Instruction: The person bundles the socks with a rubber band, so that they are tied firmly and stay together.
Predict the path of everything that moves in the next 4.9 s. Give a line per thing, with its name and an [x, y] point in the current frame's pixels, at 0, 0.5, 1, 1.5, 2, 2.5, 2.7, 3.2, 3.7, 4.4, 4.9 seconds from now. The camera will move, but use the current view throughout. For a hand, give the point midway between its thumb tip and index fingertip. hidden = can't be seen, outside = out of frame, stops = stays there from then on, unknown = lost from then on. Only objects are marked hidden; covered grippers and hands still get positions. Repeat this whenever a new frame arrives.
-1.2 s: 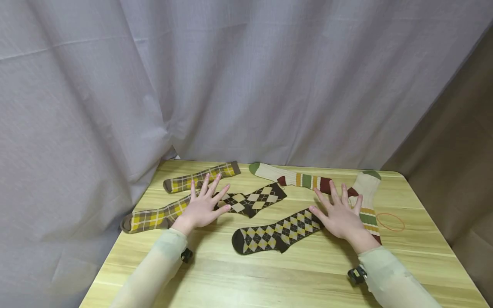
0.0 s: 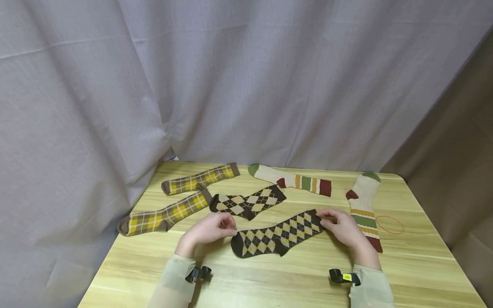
dark argyle sock with small diamonds: [278, 236] [278, 237] [275, 239] [266, 238] [264, 237] [260, 236] stops
left hand: [244, 230] [245, 238] [240, 235] [233, 226] [230, 225] [230, 222] [231, 223] [230, 224] [230, 220] [226, 213] [227, 200]
right hand: [326, 217] [324, 219] [324, 225] [320, 233] [317, 236] [310, 232] [309, 231] [310, 232] [309, 231] [310, 225] [301, 211]

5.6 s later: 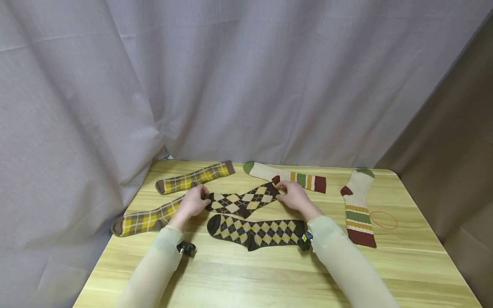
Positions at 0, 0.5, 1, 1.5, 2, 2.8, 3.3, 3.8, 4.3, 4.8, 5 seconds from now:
brown argyle sock with large diamonds: [245, 202] [245, 202] [244, 202] [244, 202] [244, 203] [244, 203] [243, 200] [250, 207] [260, 225] [259, 230] [259, 230]
left hand: [218, 197] [218, 198] [217, 198] [218, 197] [218, 197] [219, 197] [212, 192] [219, 194] [230, 208] [228, 214] [228, 215]
right hand: [284, 190] [280, 190] [279, 191] [280, 192] [279, 195] [280, 195] [281, 190] [295, 201] [307, 218] [305, 225] [305, 226]

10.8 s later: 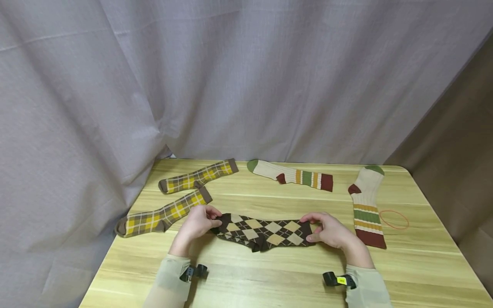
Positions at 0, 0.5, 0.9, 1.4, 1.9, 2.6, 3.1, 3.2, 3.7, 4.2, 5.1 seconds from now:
yellow plaid sock: [163, 216] [163, 216] [163, 216] [162, 216] [165, 216] [181, 212] [188, 211] [190, 210] [205, 208] [226, 205] [253, 205]
left hand: [230, 219] [226, 214] [223, 210] [207, 203] [208, 204] [220, 202] [225, 202] [228, 201] [242, 199] [263, 202] [289, 206]
right hand: [311, 229] [311, 230] [311, 229] [311, 224] [312, 219] [306, 211] [301, 213] [300, 213] [295, 211] [301, 204] [308, 203]

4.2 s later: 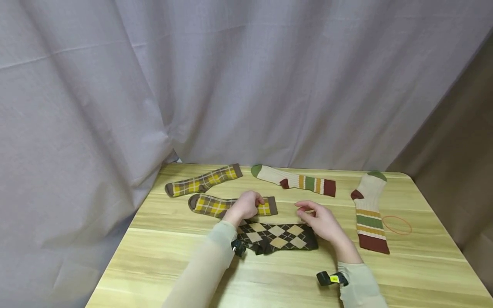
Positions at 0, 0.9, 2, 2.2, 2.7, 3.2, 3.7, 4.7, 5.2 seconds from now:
yellow plaid sock: [230, 208] [257, 208] [256, 208] [255, 208] [259, 209] [257, 210] [258, 210] stops
left hand: [266, 205] [292, 210] [292, 210] [293, 211] [274, 202] [225, 195] [229, 198] [230, 195] [230, 193]

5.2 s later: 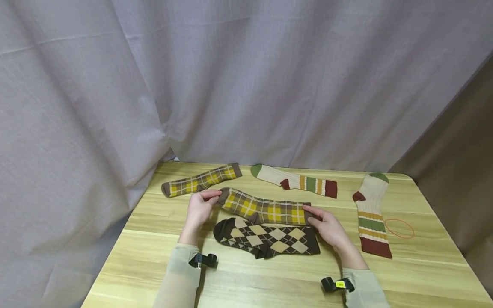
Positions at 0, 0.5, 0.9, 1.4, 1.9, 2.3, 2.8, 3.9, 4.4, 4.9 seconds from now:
yellow plaid sock: [262, 210] [263, 207] [266, 204] [267, 214] [266, 226] [265, 232] [264, 236] stops
left hand: [229, 194] [229, 194] [229, 193] [230, 196] [229, 206] [227, 211] [226, 212] [224, 224] stops
right hand: [313, 211] [316, 206] [321, 202] [322, 211] [322, 220] [322, 227] [319, 231] [317, 234] stops

